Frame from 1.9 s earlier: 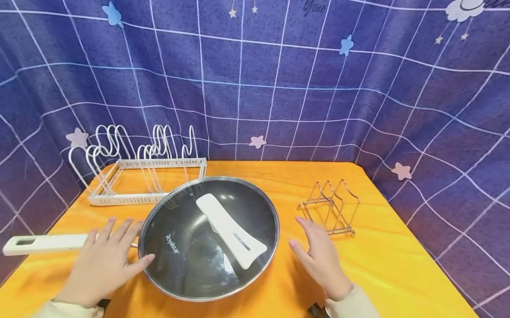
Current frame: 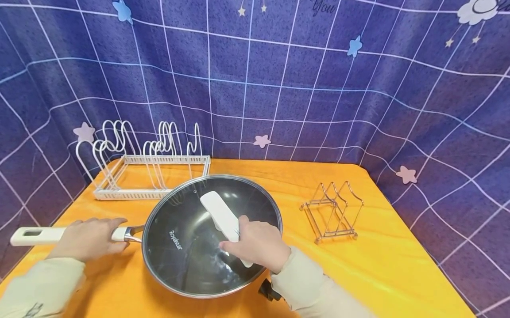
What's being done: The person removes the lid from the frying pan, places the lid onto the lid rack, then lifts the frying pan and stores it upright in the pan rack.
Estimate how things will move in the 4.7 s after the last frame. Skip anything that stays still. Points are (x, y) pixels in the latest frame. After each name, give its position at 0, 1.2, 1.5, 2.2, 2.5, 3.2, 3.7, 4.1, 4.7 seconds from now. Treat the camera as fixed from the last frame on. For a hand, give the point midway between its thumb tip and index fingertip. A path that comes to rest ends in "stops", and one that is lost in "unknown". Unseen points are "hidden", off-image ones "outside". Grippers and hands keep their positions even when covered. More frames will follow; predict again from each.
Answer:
glass lid with white handle: (214, 234) (212, 234) (213, 234) (213, 233) (214, 233) (214, 232) (215, 232) (221, 221) (233, 213)
left hand: (122, 233) (109, 238) (109, 238) (108, 239) (110, 240) (119, 237) (120, 237) (119, 237) (126, 231)
right hand: (227, 240) (231, 243) (230, 243) (231, 240) (233, 238) (235, 232) (237, 229) (242, 224) (250, 220)

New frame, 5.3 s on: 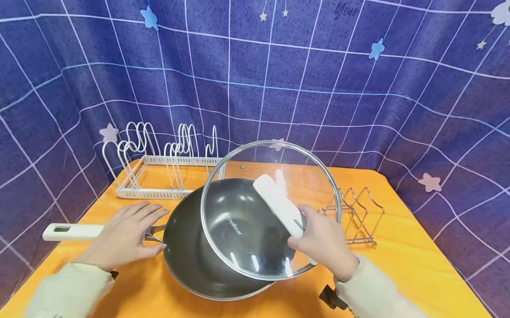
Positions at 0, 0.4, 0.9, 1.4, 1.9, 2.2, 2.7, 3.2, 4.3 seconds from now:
glass lid with white handle: (272, 210) (284, 203) (301, 201) (325, 203) (352, 204) (363, 206) (381, 213) (398, 208) (417, 193)
left hand: (162, 228) (170, 231) (178, 232) (190, 230) (201, 234) (209, 232) (220, 233) (239, 233) (286, 221)
right hand: (290, 223) (300, 222) (316, 228) (338, 232) (364, 237) (375, 242) (393, 253) (408, 247) (431, 236)

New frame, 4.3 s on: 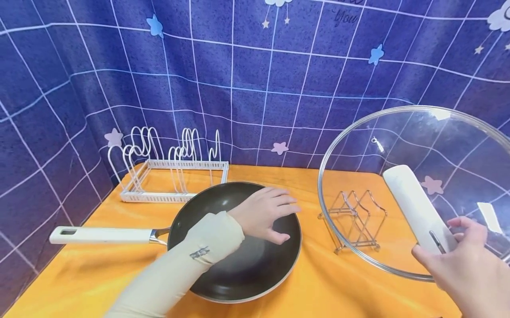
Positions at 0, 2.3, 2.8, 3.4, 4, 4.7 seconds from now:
glass lid with white handle: (419, 194) (464, 177) (460, 178) (459, 179) (466, 182) (465, 174)
left hand: (289, 223) (346, 219) (349, 212) (361, 207) (362, 211) (353, 214)
right hand: (433, 236) (485, 219) (478, 225) (475, 221) (479, 233) (482, 215)

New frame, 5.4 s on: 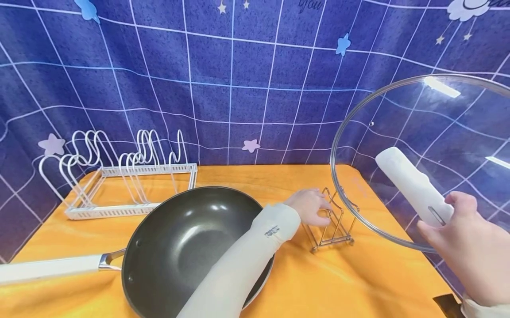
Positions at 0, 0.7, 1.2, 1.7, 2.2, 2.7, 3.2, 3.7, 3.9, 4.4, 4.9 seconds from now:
glass lid with white handle: (426, 166) (419, 178) (412, 189) (398, 194) (394, 196) (391, 193) (389, 193) (386, 191) stops
right hand: (433, 202) (421, 217) (410, 218) (397, 217) (390, 219) (383, 217) (376, 220) (371, 217) (370, 216) (364, 219) (365, 221)

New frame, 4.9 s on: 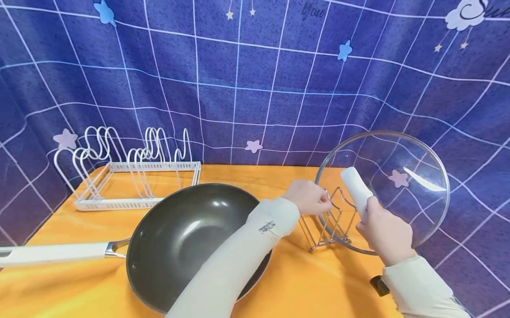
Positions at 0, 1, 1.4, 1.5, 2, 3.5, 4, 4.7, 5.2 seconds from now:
black frying pan with white handle: (199, 248) (199, 248) (199, 248) (199, 248) (199, 248) (203, 243) (206, 242) (223, 231) (231, 216)
left hand: (319, 205) (273, 206) (246, 225) (237, 229) (184, 228) (83, 253) (81, 256) (106, 249) (120, 245)
right hand: (361, 220) (341, 229) (301, 251) (295, 256) (272, 268) (261, 247) (267, 242) (279, 229) (284, 209)

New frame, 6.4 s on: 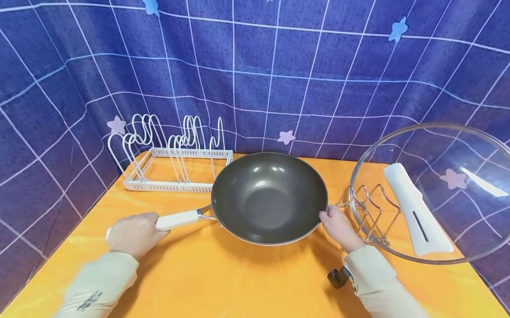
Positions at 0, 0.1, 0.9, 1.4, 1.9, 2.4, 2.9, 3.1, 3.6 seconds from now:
black frying pan with white handle: (269, 198) (271, 196) (271, 190) (272, 182) (274, 178) (274, 178) (270, 177) stops
left hand: (153, 229) (156, 229) (161, 230) (170, 241) (189, 249) (200, 256) (226, 266) (233, 263) (253, 248)
right hand: (315, 213) (317, 211) (310, 215) (310, 202) (309, 201) (301, 205) (302, 199) (301, 200) (267, 232)

